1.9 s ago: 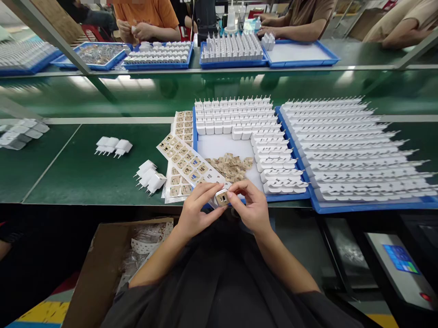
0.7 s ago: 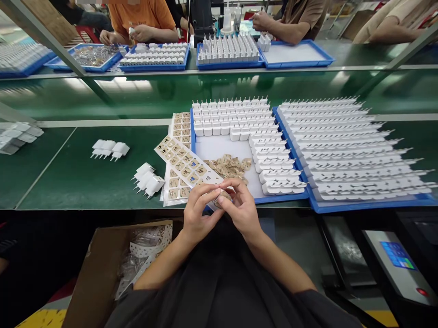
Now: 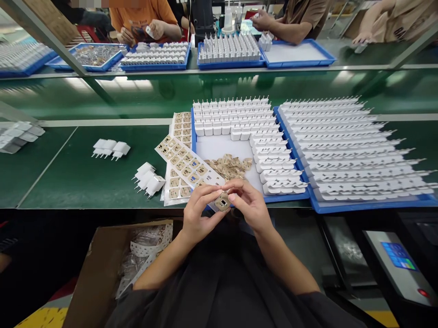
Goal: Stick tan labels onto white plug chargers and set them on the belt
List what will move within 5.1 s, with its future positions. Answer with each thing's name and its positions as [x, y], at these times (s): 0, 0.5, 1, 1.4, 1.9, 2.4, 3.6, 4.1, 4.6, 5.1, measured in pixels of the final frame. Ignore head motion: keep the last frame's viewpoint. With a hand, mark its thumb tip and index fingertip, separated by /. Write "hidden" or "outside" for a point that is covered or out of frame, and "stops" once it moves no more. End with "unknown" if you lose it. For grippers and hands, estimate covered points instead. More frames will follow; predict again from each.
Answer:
white plug charger: [220, 201] [207, 190] [158, 192] [153, 186] [153, 187] [153, 187] hidden hidden hidden hidden
bunch of white plug chargers: [149, 179] [149, 179] [149, 179] [149, 179] [149, 179] [149, 179] [151, 179] [131, 155] [88, 142] [44, 135]
tan label: [222, 203] [233, 173] hidden hidden hidden hidden hidden hidden hidden hidden
left hand: [227, 206]/[223, 192] [210, 197]/[203, 182] [165, 192]/[161, 182] [159, 186]/[155, 175] [204, 186]/[205, 176] [207, 189]/[209, 177] [164, 189]/[146, 156] [157, 160]/[138, 142] [119, 143]/[106, 135] [76, 141]/[69, 137]
right hand: [227, 194]/[223, 190] [235, 175]/[233, 172] [234, 174]/[230, 172] [232, 175]/[228, 174] [211, 183]/[205, 176] [212, 183]/[209, 179] [224, 184]/[225, 187] [223, 185]/[224, 188] [221, 186]/[223, 186] [220, 180]/[223, 183]

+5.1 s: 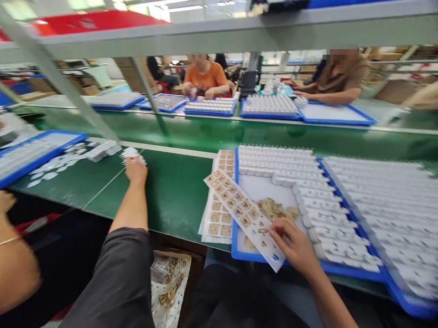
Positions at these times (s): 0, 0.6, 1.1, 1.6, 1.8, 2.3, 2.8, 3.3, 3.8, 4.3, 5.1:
bunch of white plug chargers: [132, 157] [143, 162] stops
white plug charger: hidden hidden [250, 170] [285, 231] [290, 239] [285, 250] [285, 253] [287, 254] [290, 253] [289, 256] [229, 221]
tan label: [264, 231] [271, 230] [275, 237] [287, 249] [290, 256] [287, 260] [281, 252] [276, 252] [277, 255] [277, 257] [284, 220]
left hand: [145, 163]/[141, 159] [217, 168]/[217, 160] [247, 175]/[248, 168] [270, 226]/[259, 215] [272, 232]/[271, 224] [280, 261]/[277, 238] [280, 264]/[278, 239] [278, 261]/[277, 239] [277, 258]/[280, 248] [276, 262]/[280, 249] [228, 223]/[220, 209]
right hand: [271, 231]/[272, 235] [280, 231]/[278, 232] [284, 236]/[282, 238] [295, 243]/[293, 243] [298, 250]/[296, 250] [294, 253]/[295, 254] [289, 247]/[290, 248] [285, 245]/[288, 245] [282, 249]/[281, 244] [284, 249]/[281, 248] [290, 224]/[284, 217]

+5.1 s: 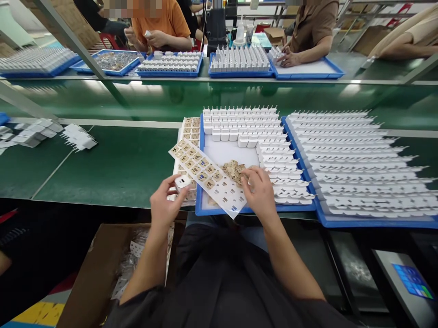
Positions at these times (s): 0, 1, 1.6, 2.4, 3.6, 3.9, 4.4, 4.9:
white plug charger: [182, 183] [155, 179] stops
white plug charger: hidden hidden hidden [231, 180] [225, 196] [226, 198] [224, 195] [228, 198]
tan label: hidden hidden [230, 183] [238, 196] [229, 197] [227, 198] [225, 196] [227, 203]
left hand: [187, 185]/[180, 175] [209, 179]/[214, 173] [216, 149]/[217, 137] [223, 179]/[223, 174] [229, 205]/[227, 186] [228, 205]/[228, 187] [226, 203]/[221, 188] [228, 203]/[227, 197]
right hand: [244, 177]/[240, 172] [216, 172]/[216, 172] [236, 181]/[235, 182] [245, 189]/[245, 190] [236, 190]/[237, 190] [232, 192]/[234, 190] [235, 189]/[239, 183] [231, 196]/[232, 192]

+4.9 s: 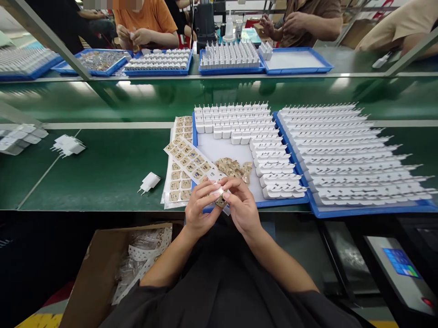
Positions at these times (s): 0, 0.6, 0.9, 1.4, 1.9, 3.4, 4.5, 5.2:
white plug charger: [220, 196] [219, 195] [194, 185] [146, 182] stops
white plug charger: hidden hidden hidden hidden hidden [220, 134] [225, 182] [225, 185]
tan label: [221, 201] [219, 198] [231, 182] hidden hidden hidden hidden hidden
left hand: [223, 201]/[220, 196] [222, 203]/[217, 190] [197, 190]/[191, 175] [155, 182]/[149, 170] [199, 183]/[206, 175] [218, 140]/[222, 134] [226, 190]/[224, 175] [227, 191]/[226, 177]
right hand: [224, 194]/[225, 190] [226, 192]/[224, 192] [235, 177]/[234, 174] [222, 172]/[217, 171] [208, 179]/[205, 175] [233, 181]/[231, 184] [237, 183]/[238, 183] [233, 178]/[234, 179]

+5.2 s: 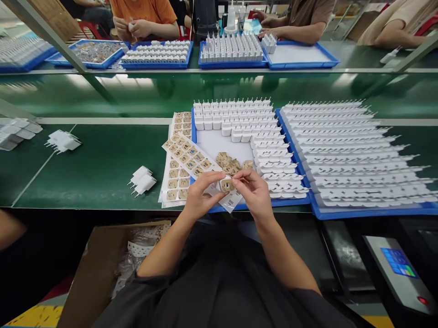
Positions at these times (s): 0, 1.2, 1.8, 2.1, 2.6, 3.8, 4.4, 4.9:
white plug charger: [224, 185] [220, 183] [221, 185] [222, 186] [213, 181] [144, 188] stops
sheet of tan labels: [198, 167] [198, 167] [198, 167] [198, 167] [198, 167] [203, 171] stops
tan label: [227, 185] [221, 183] [222, 190] [222, 188] [228, 167] hidden hidden hidden
tan label: hidden hidden hidden hidden hidden hidden [210, 164] [228, 179]
left hand: [226, 192]/[225, 177] [222, 190]/[217, 178] [224, 191]/[221, 185] [224, 193]/[220, 183] [217, 189]/[212, 171] [205, 176]/[207, 163] [205, 177]/[206, 163] [236, 142]/[239, 126]
right hand: [233, 179]/[234, 179] [221, 189]/[223, 176] [226, 183]/[226, 181] [228, 182]/[225, 176] [234, 169]/[233, 167] [208, 162]/[206, 159] [215, 162]/[213, 164] [232, 178]/[231, 180]

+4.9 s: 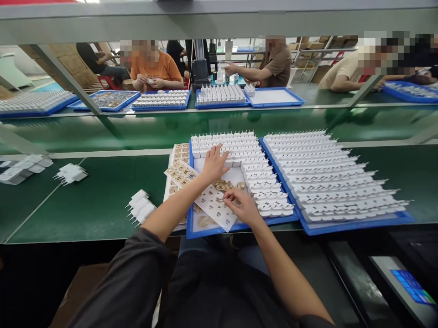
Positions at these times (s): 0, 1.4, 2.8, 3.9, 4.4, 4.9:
tan label: [221, 200] [224, 214] [229, 210] [223, 207] [225, 204] [219, 201]
left hand: [227, 167]/[228, 154] [215, 200]/[214, 188] [210, 199]/[210, 189] [211, 202]/[208, 191] [217, 207]/[214, 194] [219, 209]/[216, 195]
right hand: [224, 198]/[224, 201] [228, 208]/[228, 206] [226, 210]/[227, 210] [227, 207]/[228, 208] [229, 198]/[231, 198] [224, 197]/[226, 197]

